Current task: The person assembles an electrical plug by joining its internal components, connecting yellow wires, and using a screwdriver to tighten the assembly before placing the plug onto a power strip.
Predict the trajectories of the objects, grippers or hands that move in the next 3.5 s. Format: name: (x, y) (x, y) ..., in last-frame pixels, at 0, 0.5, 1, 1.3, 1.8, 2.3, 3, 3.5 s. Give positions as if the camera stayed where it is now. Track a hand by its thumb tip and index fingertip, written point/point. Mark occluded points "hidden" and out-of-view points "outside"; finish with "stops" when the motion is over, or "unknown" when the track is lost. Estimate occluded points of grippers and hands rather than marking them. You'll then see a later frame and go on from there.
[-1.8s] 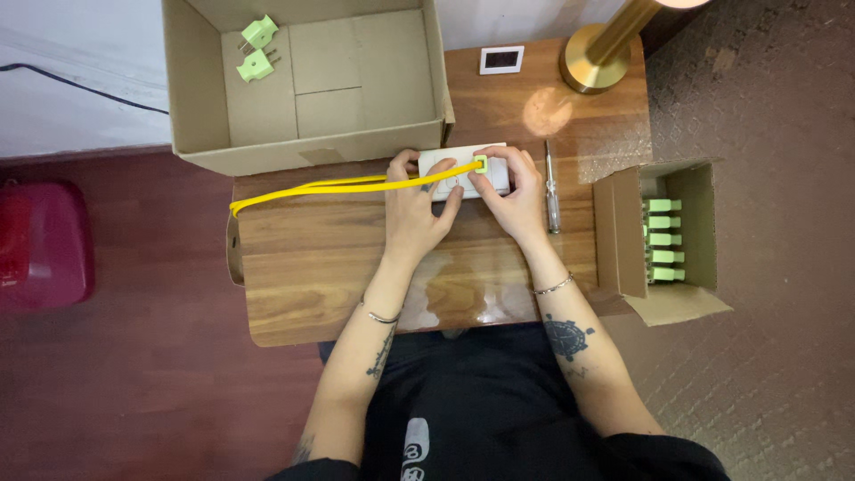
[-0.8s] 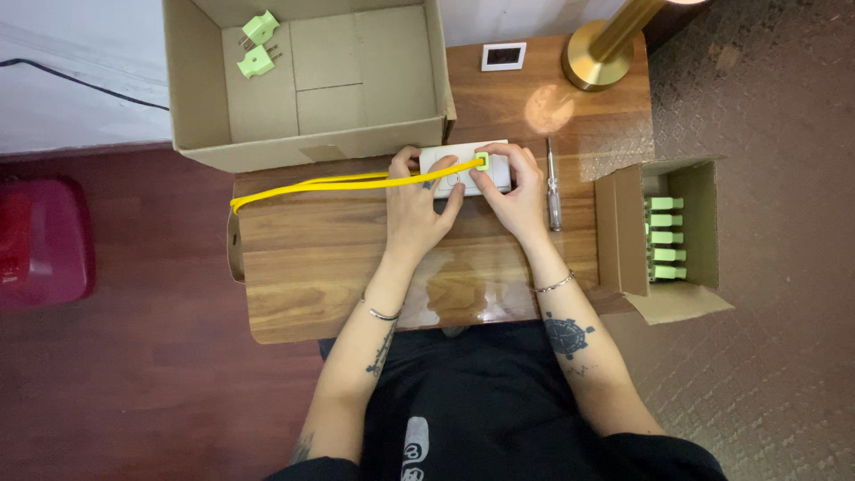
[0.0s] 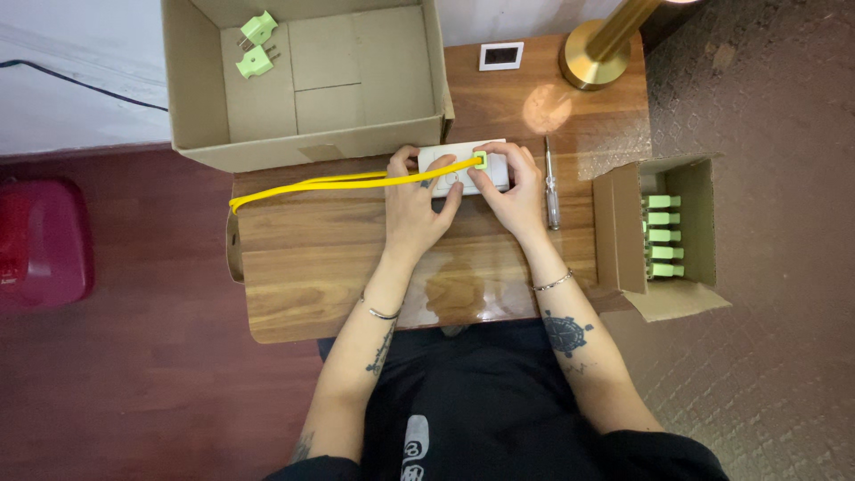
left hand: (461, 184)/(453, 157) (459, 184)/(452, 156) (459, 183)/(452, 156) (459, 182)/(453, 156) (459, 183)/(452, 156) (459, 183)/(453, 156) (449, 172)/(446, 147) (453, 175)/(440, 149)

